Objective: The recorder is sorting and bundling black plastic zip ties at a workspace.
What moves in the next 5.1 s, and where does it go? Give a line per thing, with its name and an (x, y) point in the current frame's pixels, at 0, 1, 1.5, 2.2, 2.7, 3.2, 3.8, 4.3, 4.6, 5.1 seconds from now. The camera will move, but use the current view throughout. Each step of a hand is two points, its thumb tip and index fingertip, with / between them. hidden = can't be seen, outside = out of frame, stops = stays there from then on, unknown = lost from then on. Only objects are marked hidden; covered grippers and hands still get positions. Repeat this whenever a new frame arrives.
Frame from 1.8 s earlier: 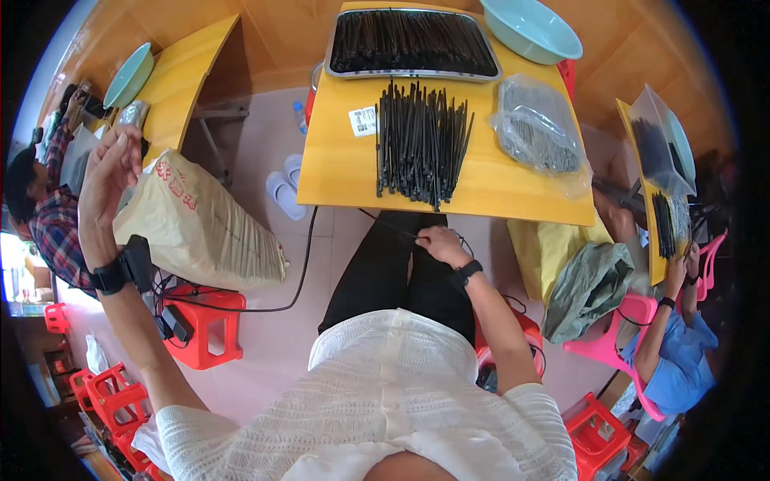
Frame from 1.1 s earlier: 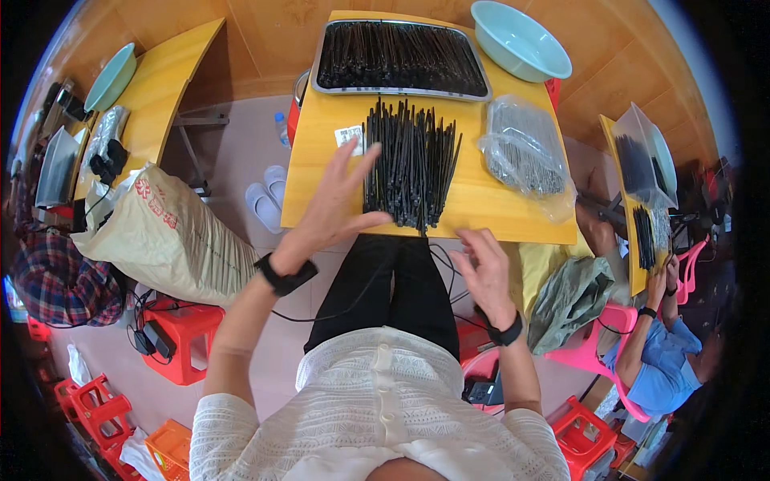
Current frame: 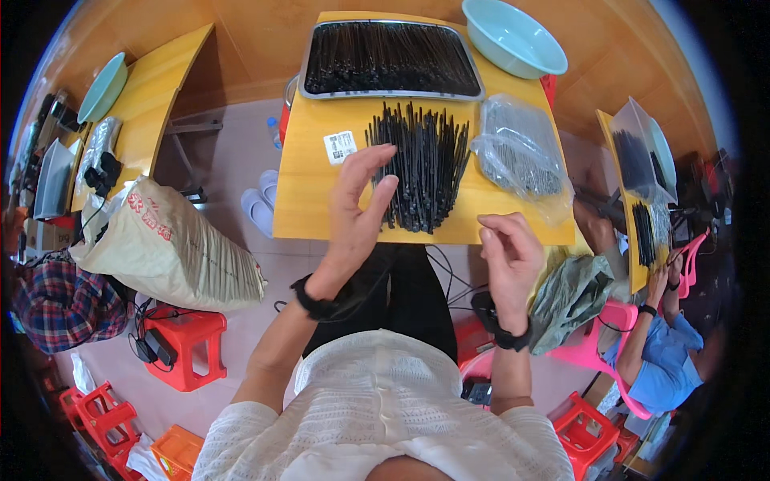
black hinged plastic rib: hidden hidden hidden hidden hidden (376, 177) (380, 182) (365, 166) stops

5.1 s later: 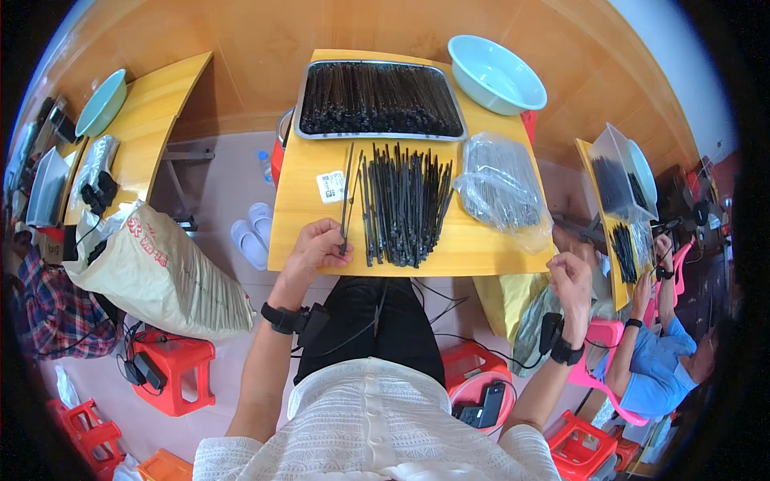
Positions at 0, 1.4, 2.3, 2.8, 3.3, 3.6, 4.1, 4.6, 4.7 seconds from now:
black hinged plastic rib: (348, 202) (369, 239) (377, 235) (379, 231) (382, 238) (387, 239) (403, 253) (394, 246) (396, 248)
thin silver metal wire: hidden hidden hidden hidden hidden hidden hidden (433, 267) (448, 239)
left hand: (339, 235)/(343, 234) (381, 288)/(378, 279) (383, 293)/(386, 272) (384, 294)/(387, 257) (387, 300)/(389, 259) (387, 305)/(390, 264) (387, 320)/(397, 280) (390, 314)/(388, 295) (394, 316)/(388, 302)
right hand: (554, 266)/(549, 266) (417, 260)/(415, 255) (409, 266)/(404, 260) (398, 279)/(393, 276) (400, 284)/(392, 284) (402, 289)/(393, 289) (402, 303)/(395, 302) (407, 296)/(402, 292) (408, 287)/(404, 281)

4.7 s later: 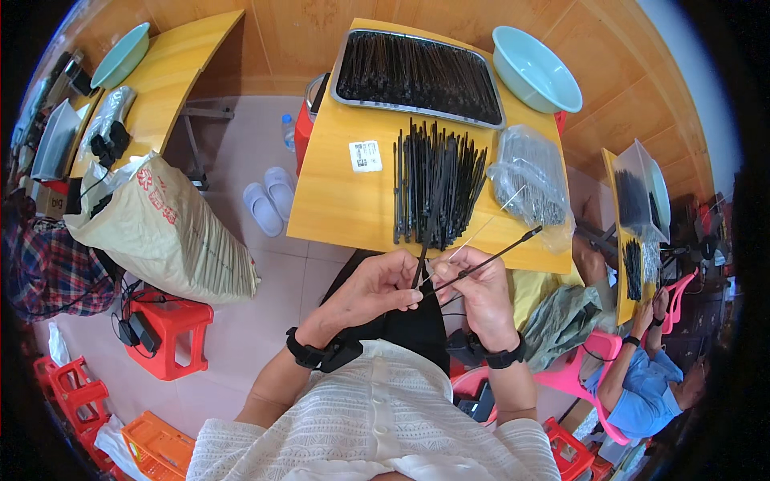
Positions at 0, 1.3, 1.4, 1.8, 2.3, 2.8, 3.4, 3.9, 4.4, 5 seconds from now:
black hinged plastic rib: (430, 228) (399, 230) (404, 230) (405, 228) (400, 225) (400, 225) (401, 225) (403, 227) (408, 230) (367, 205)
thin silver metal wire: (484, 226) (433, 196) (443, 197) (446, 199) (455, 209) (450, 210) (445, 212) (436, 216) (432, 219) (377, 203)
left hand: (419, 299)/(414, 284) (413, 276)/(411, 273) (412, 277)/(411, 274) (409, 276)/(403, 276) (406, 275)/(398, 273) (406, 272)/(405, 270) (406, 271)/(405, 273) (403, 268)/(406, 268) (398, 270)/(403, 266) (388, 241)/(386, 217)
right hand: (437, 271)/(434, 264) (430, 243)/(428, 236) (431, 241)/(431, 228) (429, 233)/(451, 205) (436, 229)/(436, 221) (431, 233)/(436, 214) (424, 240)/(433, 218) (419, 244)/(431, 216) (418, 246)/(434, 211) (398, 266)/(403, 244)

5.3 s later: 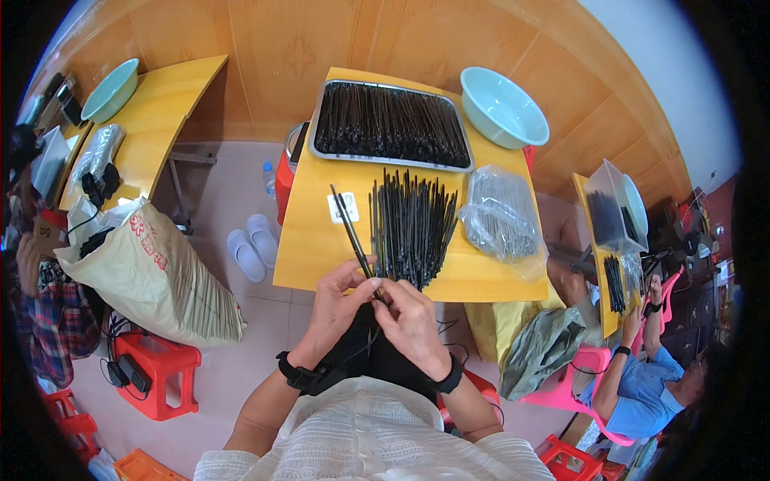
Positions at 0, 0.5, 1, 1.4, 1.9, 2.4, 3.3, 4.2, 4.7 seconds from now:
black hinged plastic rib: (354, 238) (431, 120) (408, 119) hidden hidden hidden hidden hidden hidden
thin silver metal wire: (356, 238) (431, 120) (408, 119) hidden hidden hidden hidden hidden hidden
black hinged plastic rib: hidden hidden hidden hidden (374, 243) (374, 243) (374, 243) (375, 229) (374, 219)
left hand: (372, 279)/(371, 255) (344, 234)/(335, 224) (343, 234)/(336, 231) (340, 232)/(334, 231) (326, 229)/(324, 229) (324, 231)/(322, 231) (372, 285)/(368, 265) (377, 259)/(365, 245) (373, 249)/(362, 235)
right hand: (380, 302)/(382, 282) (442, 151)/(443, 145) (409, 130)/(416, 137) (476, 153)/(473, 157) (532, 283)/(533, 279) (522, 278)/(524, 278) (458, 319)/(461, 316) (417, 328)/(421, 325) (416, 330)/(420, 327)

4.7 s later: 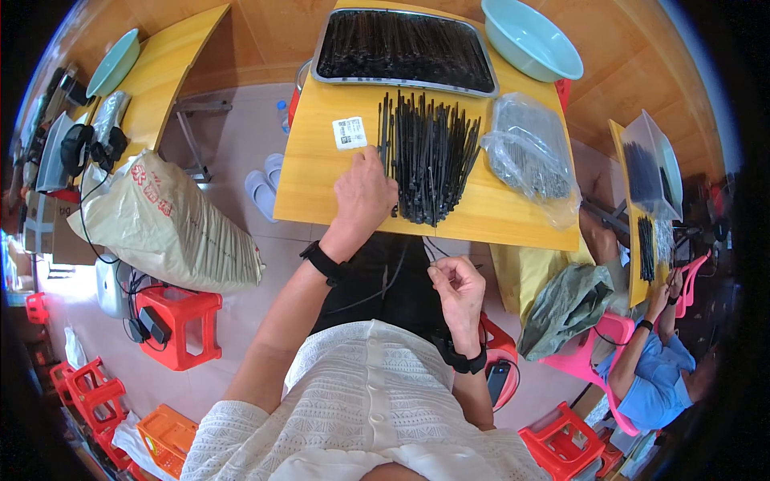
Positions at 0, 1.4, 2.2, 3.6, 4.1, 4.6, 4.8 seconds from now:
black hinged plastic rib: (383, 144) (357, 146) (413, 166) (404, 205) stops
thin silver metal wire: hidden (428, 249) hidden (464, 224) (460, 217) hidden hidden
left hand: (384, 179)/(372, 163) (351, 184)/(354, 177) (398, 238)/(395, 227) (406, 269)/(405, 252) (410, 269)/(410, 249) stops
right hand: (431, 271)/(435, 268) (429, 260)/(433, 257) (399, 232)/(400, 222) (455, 231)/(454, 225) (429, 248)/(429, 248) stops

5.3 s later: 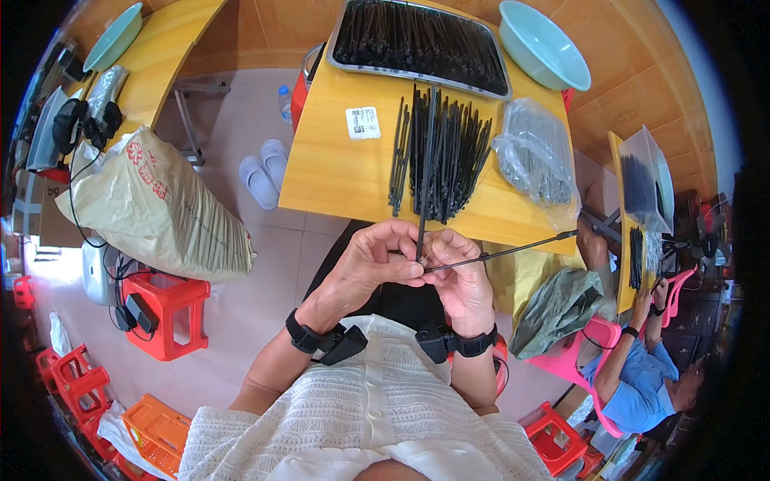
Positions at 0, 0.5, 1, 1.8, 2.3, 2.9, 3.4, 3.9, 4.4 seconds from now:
black hinged plastic rib: (423, 200) (422, 199) (422, 202) (412, 202) (410, 194) (386, 193) (396, 195) (380, 195) (385, 192)
thin silver metal wire: hidden hidden hidden (467, 192) (463, 202) (445, 210) (452, 207) (462, 203) (453, 210)
left hand: (417, 270)/(420, 239) (416, 271)/(419, 239) (417, 272)/(418, 242) (412, 258)/(414, 253) (412, 251)/(415, 248) (401, 246)/(403, 234) (403, 251)/(405, 243) stops
right hand: (437, 244)/(434, 243) (434, 244)/(430, 245) (435, 242)/(431, 245) (428, 239)/(422, 235) (447, 227)/(451, 209) (448, 222)/(438, 215) (447, 215)/(438, 207) (445, 210)/(437, 199) (439, 215)/(453, 195)

